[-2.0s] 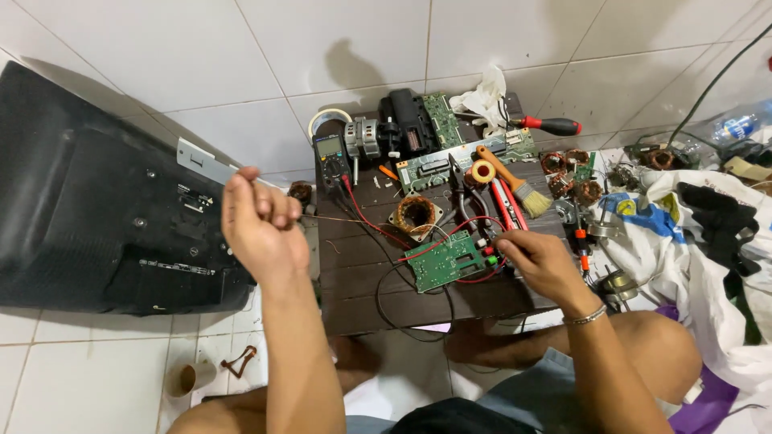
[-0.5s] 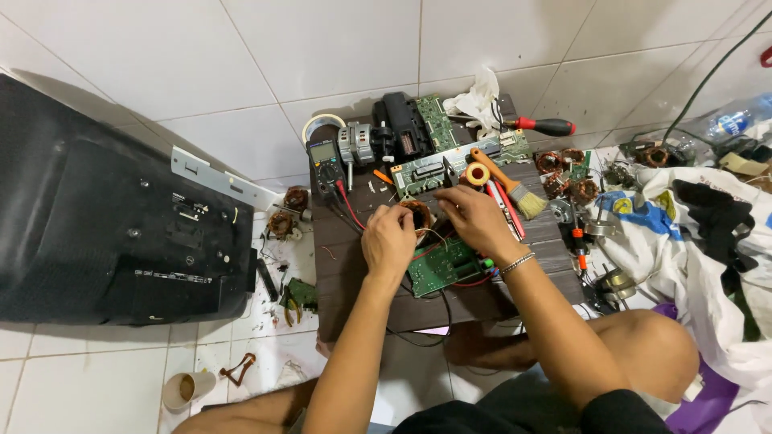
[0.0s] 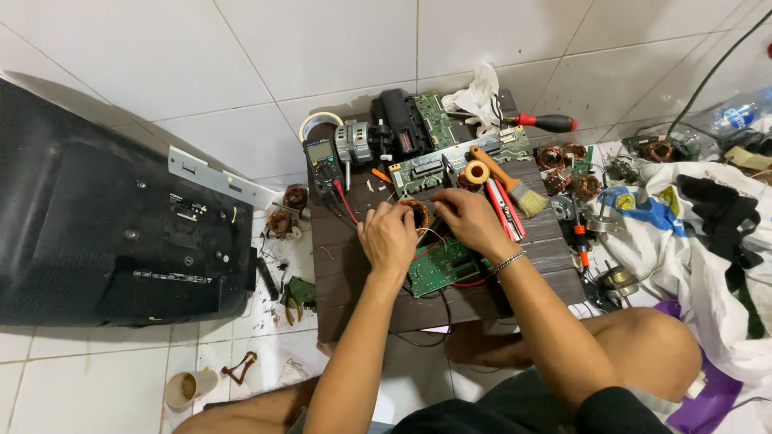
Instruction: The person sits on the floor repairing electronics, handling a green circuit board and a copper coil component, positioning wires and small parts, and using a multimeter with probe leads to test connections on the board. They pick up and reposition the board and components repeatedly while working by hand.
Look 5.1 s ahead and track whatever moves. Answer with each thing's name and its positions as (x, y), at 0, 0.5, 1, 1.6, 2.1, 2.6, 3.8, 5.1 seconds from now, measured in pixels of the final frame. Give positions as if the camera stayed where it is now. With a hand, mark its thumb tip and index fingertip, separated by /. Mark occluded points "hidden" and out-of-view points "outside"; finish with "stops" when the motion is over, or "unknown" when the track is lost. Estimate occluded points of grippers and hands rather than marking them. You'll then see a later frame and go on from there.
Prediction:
copper-wound motor stator: (415, 216) (420, 215) (421, 214) (419, 214) (422, 215) (421, 214) (418, 208) (435, 228)
left hand: (409, 215)/(409, 214) (416, 212)/(412, 213) (416, 211)/(410, 215) (412, 210)/(409, 213) (418, 211)/(410, 217) (413, 214)/(410, 215) (412, 212)/(417, 193) unknown
right hand: (438, 207)/(432, 202) (431, 207)/(422, 200) (427, 208)/(423, 202) (425, 206)/(425, 202) (427, 206)/(426, 202) (429, 206)/(423, 202) (428, 197)/(425, 203) (423, 170)/(422, 190)

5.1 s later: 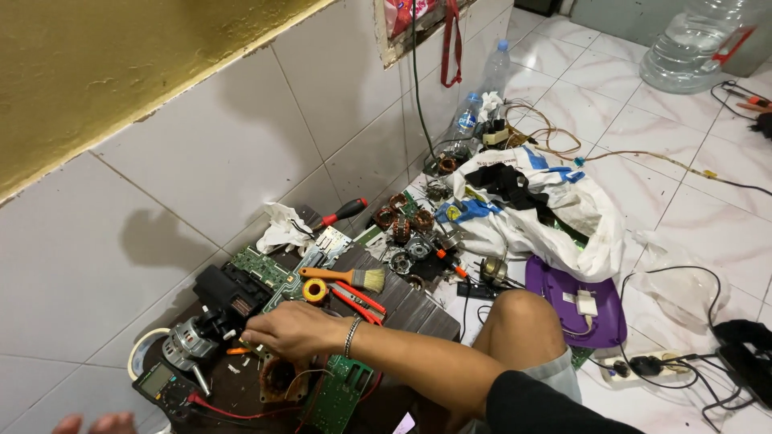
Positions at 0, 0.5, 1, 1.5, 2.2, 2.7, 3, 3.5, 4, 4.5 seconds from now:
copper-wound motor stator: (283, 377) (283, 377) (283, 377) (292, 369) (303, 359) (287, 374) stops
thin copper wire: hidden (248, 173) (270, 320) (302, 343) (269, 345) (260, 282) (230, 274) (250, 266) (217, 310) (182, 311)
right hand: (245, 338)/(263, 349) (281, 214)/(266, 238) (282, 322)/(281, 336) (306, 334)/(320, 340) (267, 330)/(277, 340) (242, 247)/(249, 266) (262, 198)/(270, 215) (311, 149)/(303, 152) (245, 261)/(232, 263) (254, 230)/(268, 242)

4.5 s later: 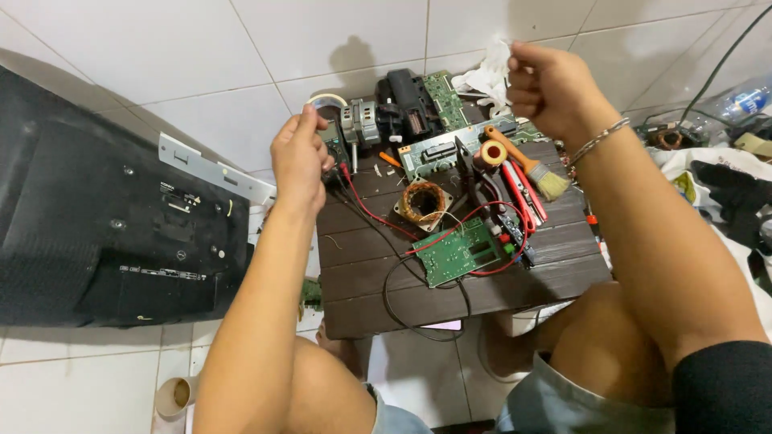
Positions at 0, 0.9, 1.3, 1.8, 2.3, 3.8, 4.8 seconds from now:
thin copper wire: (410, 78) (416, 90) (415, 96) (433, 113) (296, 199) (410, 188) (412, 193)
left hand: (306, 107)/(321, 127) (350, 127)/(348, 113) (379, 122)/(370, 98) (438, 130)/(446, 127) (197, 106)/(207, 110) (402, 199)/(406, 198) (404, 208)/(399, 214)
right hand: (518, 45)/(524, 66) (495, 53)/(488, 72) (458, 77)/(458, 84) (436, 91)/(425, 94) (492, 125)/(488, 120) (427, 184)/(434, 183) (438, 178)/(440, 174)

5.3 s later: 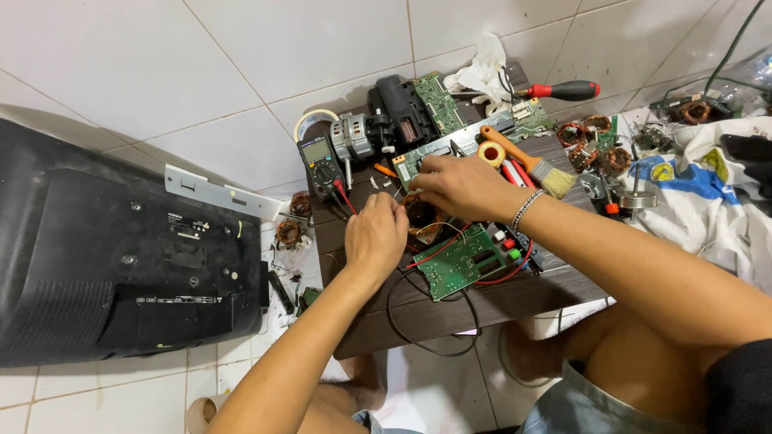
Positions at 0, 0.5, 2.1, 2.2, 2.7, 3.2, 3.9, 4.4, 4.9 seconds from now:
thin copper wire: (407, 199) (408, 200) (398, 185) (400, 188) (405, 202) (409, 215) (414, 209) (412, 199) (411, 195)
left hand: (399, 209)/(393, 213) (389, 211)/(402, 188) (388, 183)/(384, 187) (384, 184)/(380, 184) (400, 205)/(399, 200) (404, 219)/(403, 222) (406, 216)/(410, 227) (411, 208)/(409, 211) (413, 204)/(409, 208)

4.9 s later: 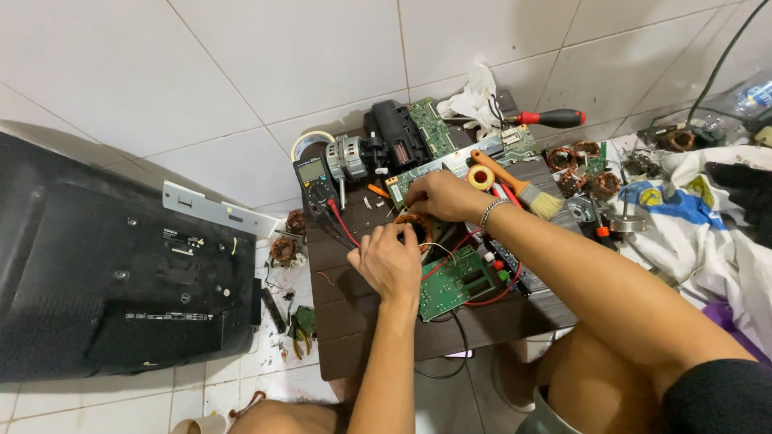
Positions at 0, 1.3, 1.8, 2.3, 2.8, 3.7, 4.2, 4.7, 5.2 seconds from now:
thin copper wire: (405, 217) (412, 188) (407, 196) (454, 192) (468, 166) (472, 163) (455, 161) (386, 185) (385, 174)
red multimeter probe lead: (464, 240) (464, 240) (464, 240) (464, 240) (464, 240) (464, 240) (464, 240) (473, 218) (470, 207)
left hand: (407, 226)/(403, 230) (399, 206)/(416, 174) (397, 199)/(406, 185) (399, 206)/(409, 196) (397, 208)/(404, 201) (397, 203)/(405, 195) (376, 184)/(384, 172) (284, 156)/(290, 141) (277, 159)/(281, 143)
right hand: (417, 209)/(409, 207) (407, 183)/(408, 197) (410, 182)/(409, 193) (518, 185)/(498, 164) (553, 97)/(539, 133) (562, 137)/(562, 131) (528, 149)/(539, 158) (502, 223)/(500, 212) (490, 199)/(485, 204)

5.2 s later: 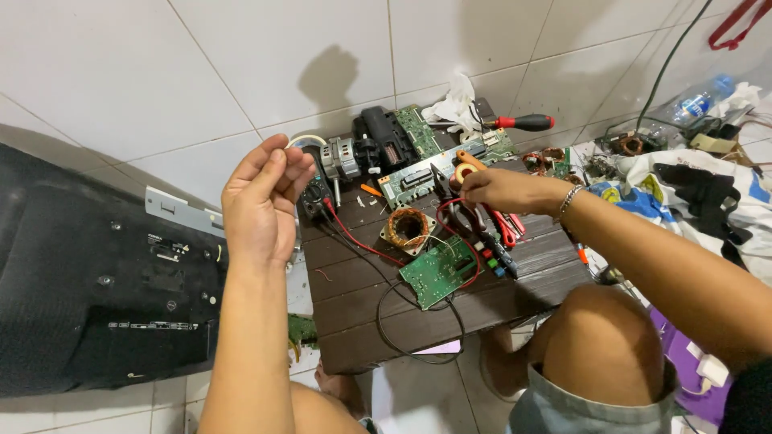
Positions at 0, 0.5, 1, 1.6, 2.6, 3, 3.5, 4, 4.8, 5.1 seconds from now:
thin copper wire: (374, 172) (369, 169) (421, 170) (407, 176) (436, 184) (422, 173) (442, 165) (450, 153) (473, 121) (455, 118)
red multimeter probe lead: (452, 201) (451, 192) (459, 200) (452, 196) (440, 192) (402, 173) (458, 270) stops
left hand: (274, 154)/(278, 140) (280, 158)/(284, 145) (377, 174)/(388, 162) (351, 173)/(363, 161) (426, 191)/(425, 194) (379, 196)/(382, 197) (418, 182)/(429, 193) (326, 94)/(368, 114) (426, 198)/(427, 186) (407, 168)/(412, 164)
right hand: (469, 197)/(464, 203) (475, 194)/(448, 185) (468, 160)/(454, 170) (470, 181)/(468, 188) (447, 186)/(447, 189) (475, 163)/(469, 167) (461, 151)/(465, 156) (399, 221)/(383, 205) outside/(603, 36) (525, 11)/(512, 48)

